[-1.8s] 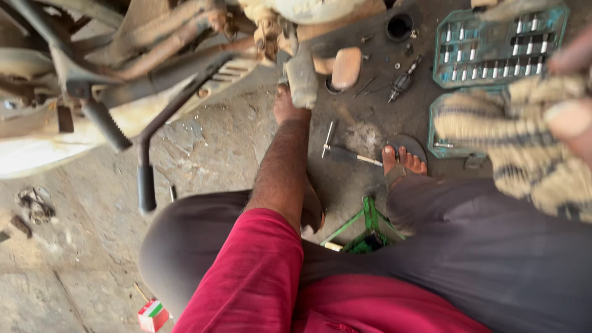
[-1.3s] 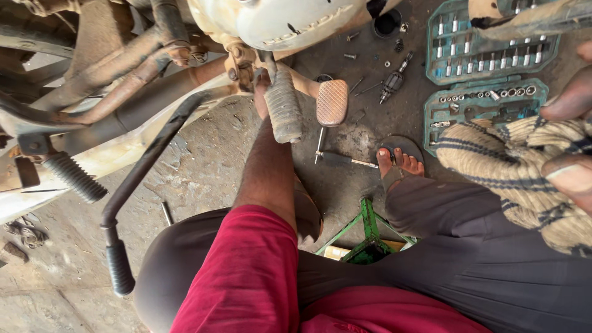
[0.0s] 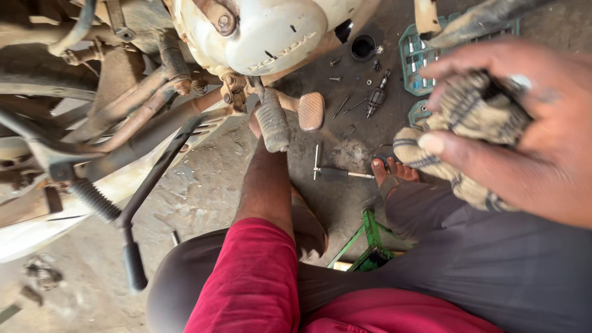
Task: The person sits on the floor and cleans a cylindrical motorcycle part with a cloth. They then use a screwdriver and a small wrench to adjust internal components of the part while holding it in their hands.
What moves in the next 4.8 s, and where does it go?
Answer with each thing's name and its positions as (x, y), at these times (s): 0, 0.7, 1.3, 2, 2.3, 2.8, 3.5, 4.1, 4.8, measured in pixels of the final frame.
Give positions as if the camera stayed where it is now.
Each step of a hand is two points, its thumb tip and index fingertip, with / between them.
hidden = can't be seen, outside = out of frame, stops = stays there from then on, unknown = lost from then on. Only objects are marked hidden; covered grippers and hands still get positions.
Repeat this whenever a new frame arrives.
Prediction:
striped beige cloth: (467, 134) (426, 164) (348, 235) (347, 233) (341, 247) (340, 235) (336, 227) (342, 208) (384, 162)
grey cylindrical motor housing: hidden (303, 172) (309, 210) (305, 198) (306, 197) (304, 187) (307, 185) (287, 173) (251, 183)
left hand: (290, 94)/(273, 84) (279, 174)/(279, 205) (275, 219)/(279, 246) (270, 210)/(278, 235) (272, 211)/(281, 233) (271, 208)/(281, 229) (282, 209)/(292, 227) (259, 199)/(275, 215) (230, 214)/(255, 222)
right hand: (428, 142)/(435, 70) (399, 133)/(389, 106) (343, 242)/(316, 225) (328, 237)/(320, 212) (323, 239)/(314, 218) (323, 212)/(322, 196) (319, 216)/(310, 203) (336, 168)/(336, 165) (355, 137)/(360, 120)

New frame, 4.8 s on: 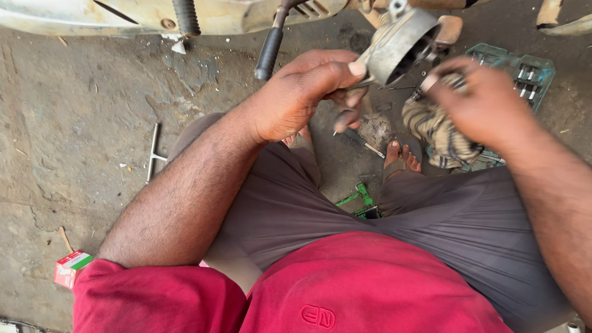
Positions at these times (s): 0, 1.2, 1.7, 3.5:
striped beige cloth: (439, 125) (315, 172) (329, 167) outside
grey cylindrical motor housing: (401, 46) (428, 96) (381, 94) (242, 76)
left hand: (356, 71)/(362, 95) (378, 104)/(397, 113) (359, 60)/(387, 74) (267, 82)/(264, 66)
right hand: (434, 90)/(437, 82) (389, 125)/(460, 35) (353, 134)/(422, 49) outside

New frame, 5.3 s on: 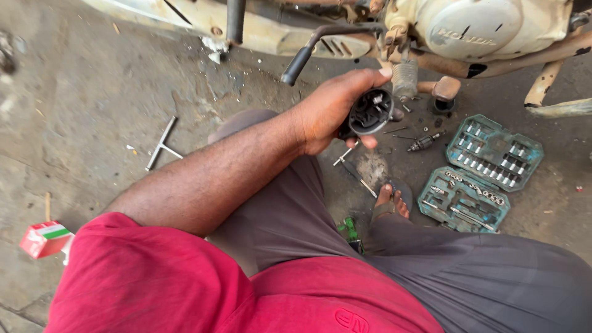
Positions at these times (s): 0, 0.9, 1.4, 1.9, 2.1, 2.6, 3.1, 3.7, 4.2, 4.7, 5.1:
grey cylindrical motor housing: (371, 111) (368, 120) (364, 121) (356, 127) (342, 140) (325, 151) (318, 153) (308, 157) (304, 156) (305, 153) (304, 151)
green and yellow screwdriver: hidden (437, 157) (428, 162) (406, 169) (385, 180) (364, 188) (352, 188) (336, 191) (329, 190) (334, 182) (325, 181)
left hand: (383, 74)/(394, 92) (376, 81)/(376, 89) (380, 89)/(375, 99) (363, 107)/(352, 112) (350, 122)/(335, 131) (335, 133)/(322, 142) (329, 132)/(320, 143) (319, 132)/(312, 144) (315, 132)/(308, 143) (316, 127)/(309, 138) (316, 126)/(309, 135)

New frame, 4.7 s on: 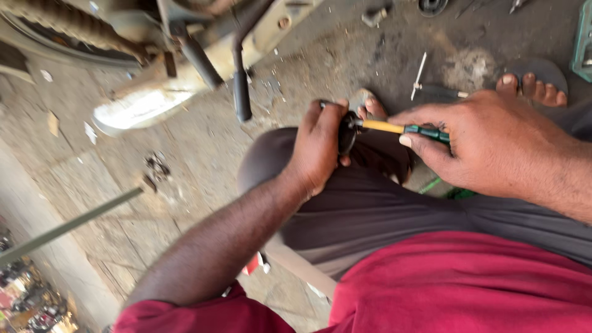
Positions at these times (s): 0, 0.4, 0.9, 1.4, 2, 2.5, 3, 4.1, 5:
grey cylindrical motor housing: (346, 130) (344, 129) (339, 116) (325, 106) (326, 103) (312, 113) (317, 124) (314, 117) (361, 103)
green and yellow screwdriver: (409, 130) (403, 132) (416, 118) (422, 142) (412, 142) (402, 145) (358, 147) (389, 150) (448, 92)
left hand: (338, 100)/(344, 111) (338, 98)/(342, 107) (321, 82)/(342, 83) (296, 88)/(318, 58) (303, 90)/(313, 58) (295, 107)/(299, 80) (298, 117)/(303, 93) (297, 112)/(302, 88) (331, 68)/(368, 66)
right hand: (417, 148)/(400, 121) (403, 141)/(385, 124) (436, 141)/(419, 106) (444, 158)/(420, 128) (427, 153)/(403, 120) (401, 151)/(369, 133) (412, 177)/(380, 151) (398, 168)/(384, 146) (472, 103)/(440, 77)

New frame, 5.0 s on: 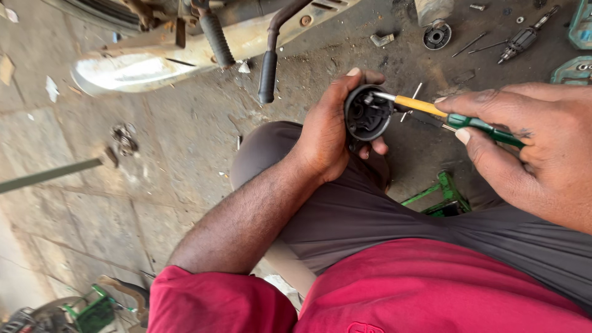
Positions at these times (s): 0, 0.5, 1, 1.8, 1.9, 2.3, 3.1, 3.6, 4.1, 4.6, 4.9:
grey cylindrical motor housing: (368, 113) (381, 111) (389, 114) (388, 112) (388, 113) (382, 116) (376, 104) (382, 105) (389, 107) (385, 104) (380, 111)
green and yellow screwdriver: (451, 117) (480, 114) (505, 110) (503, 109) (503, 108) (490, 112) (474, 111) (482, 109) (485, 113) (486, 112) (471, 126)
left hand: (348, 74)/(380, 80) (361, 72)/(396, 92) (371, 73)/(394, 87) (370, 73)/(395, 84) (369, 73)/(395, 84) (366, 78)/(396, 98) (357, 65)/(388, 97) (361, 67)/(392, 80) (369, 69)/(391, 72) (368, 72)/(386, 76) (366, 84)/(372, 92)
right hand: (470, 131)/(447, 103) (500, 125)/(470, 101) (531, 118)/(485, 95) (536, 121)/(492, 97) (537, 122)/(494, 98) (511, 123)/(485, 101) (492, 124)/(466, 99) (507, 122)/(476, 93) (510, 127)/(479, 97) (505, 118)/(476, 96) (497, 130)/(476, 111)

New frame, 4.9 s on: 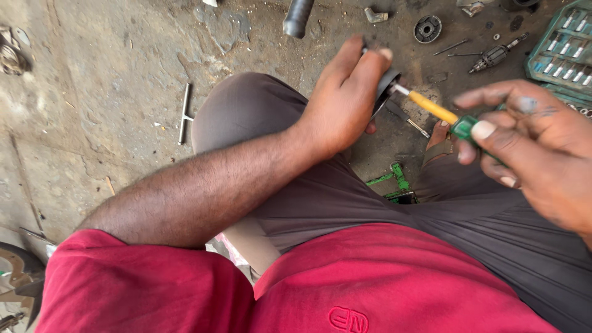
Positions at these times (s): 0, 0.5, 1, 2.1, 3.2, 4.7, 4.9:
grey cylindrical motor housing: (386, 90) (317, 191) (303, 197) (288, 193) (287, 194) (296, 174) (313, 157)
green and yellow screwdriver: (461, 125) (395, 212) (405, 242) (349, 218) (370, 232) (395, 192) (436, 149)
left hand: (383, 55)/(380, 67) (294, 155)/(312, 158) (278, 175)/(295, 167) (264, 171)/(282, 164) (263, 173)/(279, 166) (269, 134)/(304, 139) (285, 108)/(330, 123)
right hand: (486, 133)/(467, 111) (410, 230)/(397, 197) (415, 259)/(400, 216) (384, 253)/(362, 217) (362, 245)/(351, 222) (410, 212)/(393, 174) (441, 173)/(436, 135)

